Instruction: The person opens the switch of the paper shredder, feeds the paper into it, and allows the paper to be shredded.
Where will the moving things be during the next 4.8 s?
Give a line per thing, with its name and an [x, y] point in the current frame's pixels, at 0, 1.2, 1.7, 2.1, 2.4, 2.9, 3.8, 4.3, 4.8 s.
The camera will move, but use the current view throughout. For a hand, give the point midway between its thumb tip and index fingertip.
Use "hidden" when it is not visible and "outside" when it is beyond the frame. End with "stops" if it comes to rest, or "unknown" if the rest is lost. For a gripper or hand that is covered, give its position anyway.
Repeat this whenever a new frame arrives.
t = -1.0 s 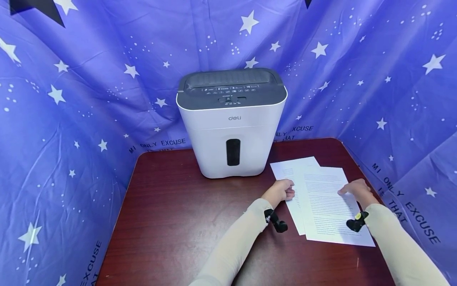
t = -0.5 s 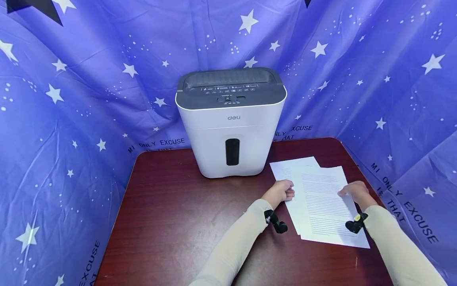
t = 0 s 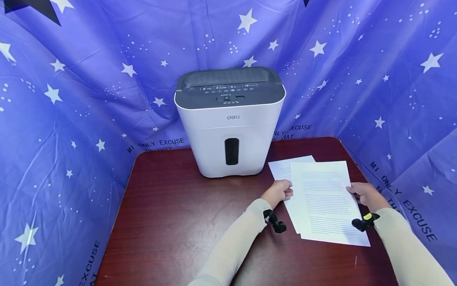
printed white paper sheet: [325, 200] [318, 201] [318, 201] [318, 202] [317, 202] [319, 193] [328, 140] [318, 104] [297, 82]
left hand: [297, 186] [294, 190] [293, 191] [295, 192] [296, 191] [297, 184] [302, 134] [281, 102] [257, 81]
right hand: [354, 189] [348, 193] [351, 197] [352, 198] [351, 198] [352, 191] [369, 142] [370, 102] [352, 78]

